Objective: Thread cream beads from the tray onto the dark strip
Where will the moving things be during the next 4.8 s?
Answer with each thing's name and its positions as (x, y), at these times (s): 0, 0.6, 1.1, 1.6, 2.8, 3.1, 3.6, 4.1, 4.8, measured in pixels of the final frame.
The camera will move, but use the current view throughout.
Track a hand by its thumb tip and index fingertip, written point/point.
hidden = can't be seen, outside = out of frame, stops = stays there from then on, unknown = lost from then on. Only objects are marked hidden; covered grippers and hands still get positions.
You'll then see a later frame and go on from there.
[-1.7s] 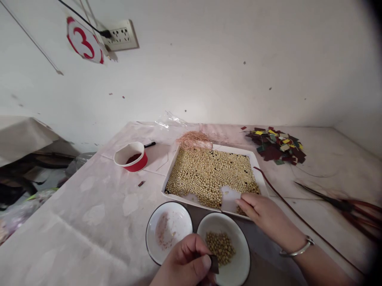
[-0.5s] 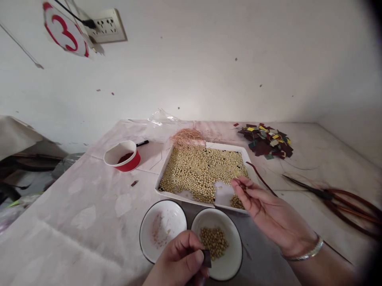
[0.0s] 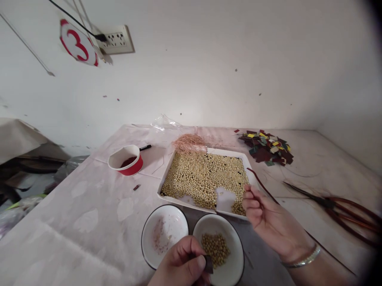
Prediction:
small dark brown strip piece: (209, 264) (209, 266) (205, 265) (214, 237) (229, 260) stops
left hand: (203, 259)/(201, 264) (204, 259)/(200, 264) (205, 264)/(197, 269) (213, 239)/(209, 245) (224, 268)/(231, 264) stops
right hand: (247, 190)/(246, 187) (252, 210)/(255, 210) (231, 238)/(228, 235) (232, 243)/(233, 256) (231, 244)/(233, 263) (229, 244)/(230, 262) (226, 241)/(228, 260) (225, 241)/(228, 264) unknown

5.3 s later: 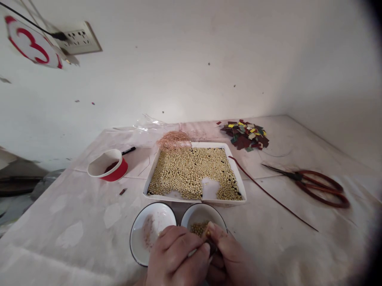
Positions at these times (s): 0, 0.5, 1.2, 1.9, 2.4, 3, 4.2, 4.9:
small dark brown strip piece: (212, 246) (205, 243) (190, 232) (190, 227) (193, 226) (205, 241) (207, 240) (200, 234)
left hand: (206, 253)/(209, 251) (199, 243)/(206, 247) (186, 234)/(189, 236) (186, 230)/(188, 232) (190, 231)/(191, 234) (198, 244)/(204, 244) (201, 244)/(207, 245) (194, 235)/(200, 236)
right hand: (208, 223)/(211, 241) (215, 225)/(210, 220) (211, 220)/(205, 227) (214, 224)/(207, 237) (205, 229)/(206, 233) (208, 230)/(208, 249) (208, 229)/(211, 248) (212, 229)/(208, 219)

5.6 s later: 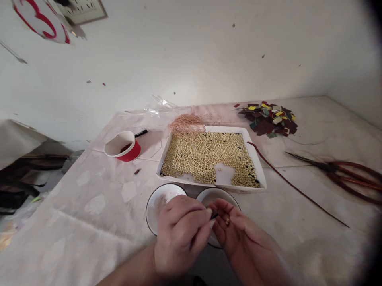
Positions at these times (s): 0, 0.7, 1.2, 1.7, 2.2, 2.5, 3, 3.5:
small dark brown strip piece: (214, 215) (219, 217) (223, 222) (225, 226) (220, 215) (220, 215) (222, 220) (223, 226)
left hand: (208, 219)/(213, 219) (212, 219)/(218, 219) (220, 223)/(224, 229) (221, 227)/(225, 234) (215, 217)/(221, 220) (218, 219)/(221, 220) (218, 221)/(222, 225) (219, 226)/(224, 233)
right hand: (229, 210)/(222, 201) (243, 199)/(212, 197) (246, 200)/(212, 198) (246, 199)/(217, 196) (249, 198)/(215, 195) (250, 200)/(212, 196) (249, 201)/(214, 196) (252, 199)/(219, 195)

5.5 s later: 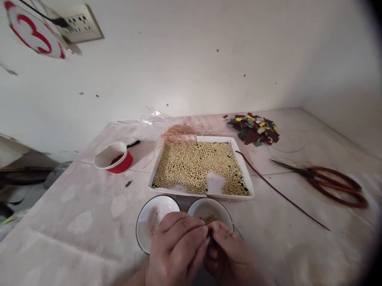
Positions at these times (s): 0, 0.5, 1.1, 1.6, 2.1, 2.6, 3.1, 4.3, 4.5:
small dark brown strip piece: (209, 232) (211, 231) (209, 235) (197, 230) (200, 228) (200, 234) (206, 228) stops
left hand: (202, 233)/(212, 234) (209, 236)/(213, 234) (201, 234)/(208, 238) (193, 230)/(197, 235) (199, 229)/(198, 239) (204, 234)/(198, 243) (200, 230)/(204, 233) (200, 230)/(202, 237) (200, 230)/(201, 235)
right hand: (211, 223)/(213, 238) (212, 223)/(210, 235) (211, 224)/(210, 240) (213, 228)/(209, 228) (216, 231)/(207, 225) (219, 227)/(211, 222) (213, 229)/(207, 225) (211, 228)/(208, 236) (211, 228)/(208, 239)

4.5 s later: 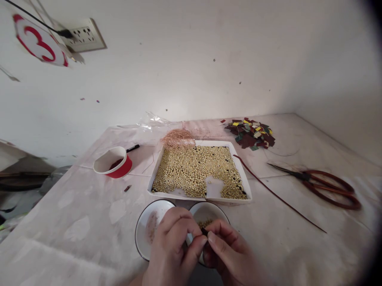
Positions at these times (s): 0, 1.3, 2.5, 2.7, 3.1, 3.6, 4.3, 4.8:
left hand: (199, 234)/(200, 239) (197, 233)/(201, 244) (198, 233)/(202, 240) (197, 232)/(202, 238) (199, 233)/(205, 242) (198, 233)/(204, 243) (199, 235)/(205, 247) (197, 232)/(204, 242)

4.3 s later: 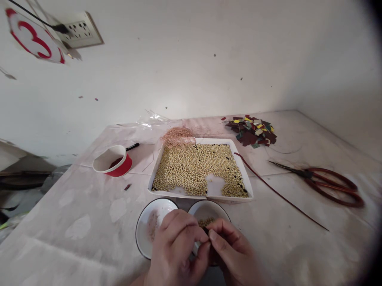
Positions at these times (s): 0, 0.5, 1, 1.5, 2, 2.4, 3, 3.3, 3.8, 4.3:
small dark brown strip piece: (206, 230) (206, 231) (208, 230) (215, 224) (216, 224) (217, 225) (218, 225) (219, 226) (215, 227) (213, 226)
left hand: (200, 234)/(206, 247) (197, 231)/(205, 241) (201, 234)/(208, 244) (201, 235)/(207, 240) (179, 201)/(182, 202) (183, 190)/(180, 186) (182, 190)/(180, 182) (183, 187)/(180, 182) (206, 233)/(210, 240) (205, 229)/(208, 234)
right hand: (209, 231)/(209, 241) (210, 230)/(210, 242) (212, 227)/(210, 236) (221, 222)/(217, 231) (220, 221)/(218, 231) (222, 223)/(219, 235) (224, 223)/(219, 232) (224, 222)/(221, 232) (218, 225)/(217, 234) (216, 226)/(215, 239)

